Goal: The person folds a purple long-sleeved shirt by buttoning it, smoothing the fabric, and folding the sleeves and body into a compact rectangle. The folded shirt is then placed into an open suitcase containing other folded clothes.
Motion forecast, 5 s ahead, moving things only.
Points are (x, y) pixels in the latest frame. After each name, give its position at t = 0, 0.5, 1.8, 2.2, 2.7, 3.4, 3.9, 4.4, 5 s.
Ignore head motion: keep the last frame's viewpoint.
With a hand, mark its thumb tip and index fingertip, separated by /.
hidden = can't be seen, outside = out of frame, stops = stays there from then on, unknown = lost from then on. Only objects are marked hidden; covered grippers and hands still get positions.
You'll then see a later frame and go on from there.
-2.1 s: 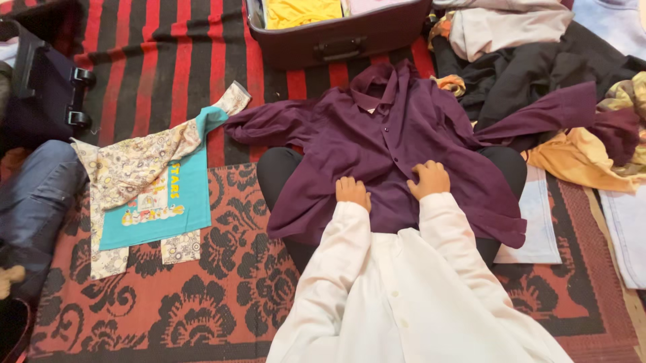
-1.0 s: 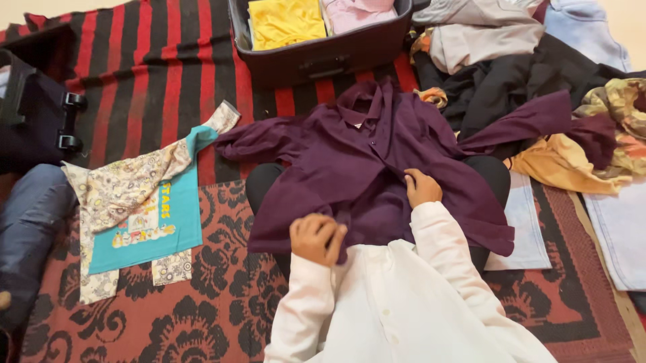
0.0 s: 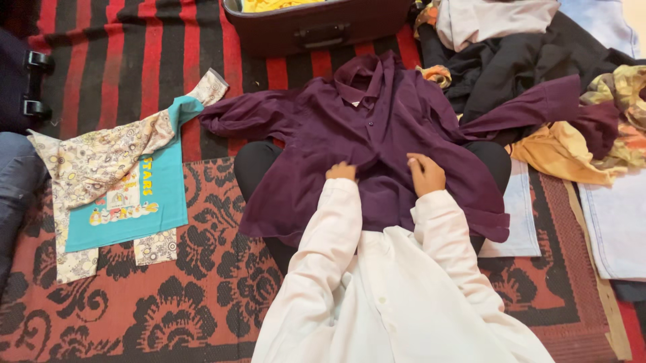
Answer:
left hand: (358, 174)/(357, 168) (355, 173)/(352, 174) (379, 182)/(374, 182) (377, 179)/(373, 180) (386, 180)/(381, 176) (380, 176)/(380, 177) (376, 171)/(378, 171) (375, 161)/(378, 168) (376, 164)/(344, 150)
right hand: (411, 160)/(410, 154) (396, 181)/(405, 178) (386, 183)/(389, 177) (396, 178)/(388, 179) (397, 172)/(392, 172) (387, 180)/(389, 175) (382, 178)/(380, 174) (379, 173)/(382, 170) (379, 172)/(382, 167)

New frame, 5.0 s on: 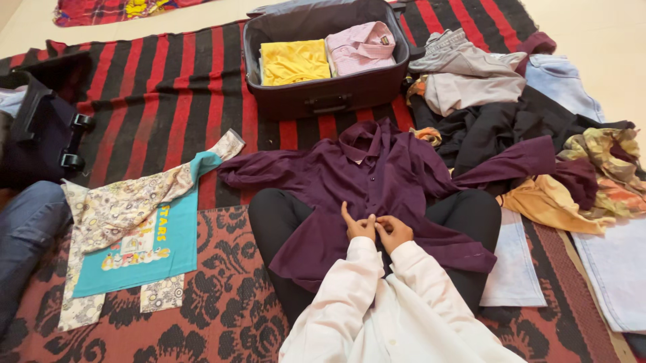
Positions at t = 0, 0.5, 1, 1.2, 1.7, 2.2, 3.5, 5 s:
purple long-sleeved shirt: (371, 196) (374, 195) (373, 195) (372, 196) (373, 197) (358, 201) (370, 209) (372, 212)
left hand: (373, 217)/(343, 203) (377, 218)/(362, 201) (371, 216)/(351, 200) (376, 221)/(364, 203) (374, 210)/(360, 197) (323, 244)/(297, 211) (348, 269)/(343, 255) (368, 260)/(363, 255)
right hand: (376, 224)/(379, 220) (380, 219)/(377, 220) (376, 222)/(377, 219) (380, 215)/(378, 216) (382, 230)/(387, 221) (427, 265)/(447, 248) (397, 262)/(403, 244) (385, 264)/(393, 255)

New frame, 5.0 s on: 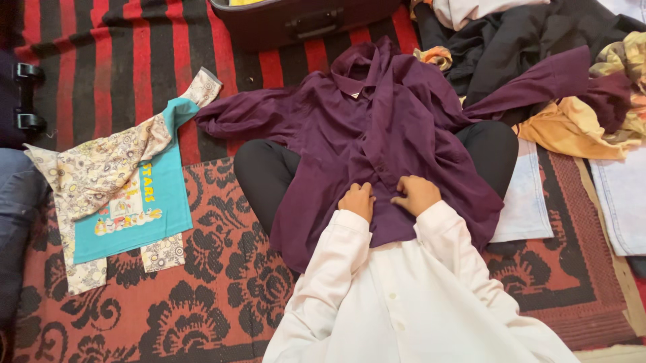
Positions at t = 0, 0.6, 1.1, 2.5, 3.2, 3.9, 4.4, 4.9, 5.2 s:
left hand: (375, 197)/(369, 192) (389, 194)/(386, 189) (386, 203)/(383, 201) (382, 193)/(373, 177) (377, 180)/(369, 167) (378, 177)/(365, 168) (380, 178)/(366, 168) (378, 176)/(364, 166) (377, 177)/(359, 160)
right hand: (394, 201)/(402, 191) (396, 191)/(395, 179) (402, 185)/(409, 173) (388, 191)/(392, 181) (383, 188)/(389, 177) (379, 186)/(381, 173) (379, 187)/(378, 171) (381, 184)/(382, 176) (380, 184)/(383, 179)

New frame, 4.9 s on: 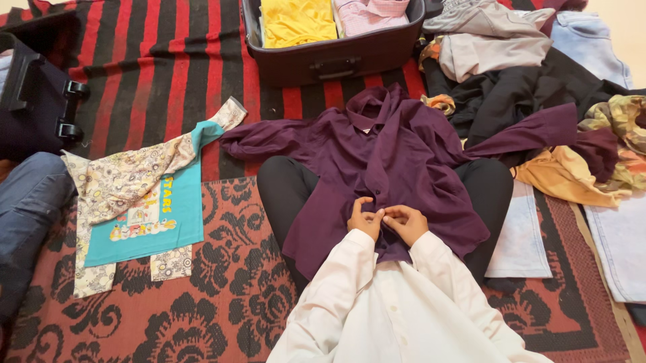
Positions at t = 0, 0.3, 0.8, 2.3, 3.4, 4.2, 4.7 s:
left hand: (382, 211)/(370, 201) (382, 212)/(366, 195) (382, 214)/(370, 206) (391, 228)/(378, 213) (383, 255)/(380, 254) (395, 238)/(392, 231) (390, 231)/(386, 228)
right hand: (386, 219)/(386, 211) (384, 218)/(388, 213) (387, 218)/(387, 213) (407, 222)/(415, 214) (413, 251)/(419, 242) (402, 233)/(404, 226) (399, 233)/(400, 227)

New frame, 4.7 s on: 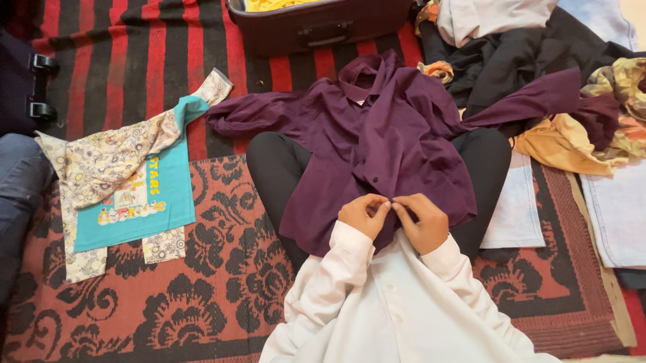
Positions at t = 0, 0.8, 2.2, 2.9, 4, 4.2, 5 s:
purple long-sleeved shirt: (376, 150) (380, 147) (373, 137) (363, 109) (359, 110) (357, 105) (372, 105)
left hand: (387, 203)/(383, 200) (384, 177)/(384, 174) (361, 130)/(354, 127) (279, 44)/(272, 41) (228, 101)/(226, 101) (285, 91)/(280, 87) (354, 161)/(343, 148)
right hand: (397, 205)/(398, 199) (398, 178)/(395, 175) (378, 141)/(378, 140) (455, 30)/(458, 27) (352, 198)/(354, 153) (351, 173)/(355, 153) (350, 113)/(356, 107)

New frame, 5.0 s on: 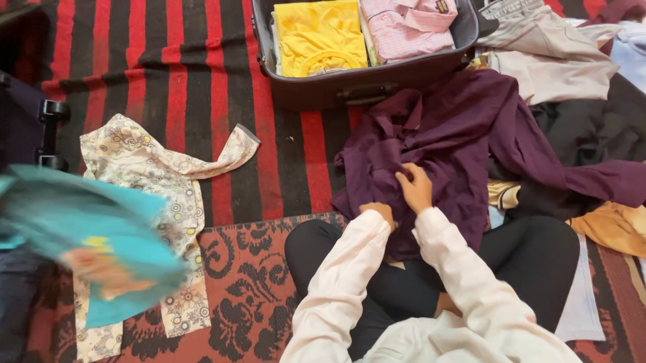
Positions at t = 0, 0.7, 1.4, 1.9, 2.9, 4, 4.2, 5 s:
purple long-sleeved shirt: (422, 163) (421, 170) (415, 178) (428, 172) (424, 171) (433, 197) (446, 200) (371, 189)
left hand: (396, 223)/(382, 203) (348, 167)/(318, 157) (398, 203)/(388, 187) (385, 184)/(373, 184) (378, 189)/(371, 163) (402, 152)/(401, 134) (400, 149)/(403, 138) (313, 186)/(305, 175)
right hand: (397, 173)/(404, 165) (492, 179)/(524, 157) (440, 212)/(438, 190) (529, 184)/(540, 177) (437, 184)/(442, 176) (449, 186)/(431, 181) (510, 163)/(489, 161) (423, 178)/(424, 159)

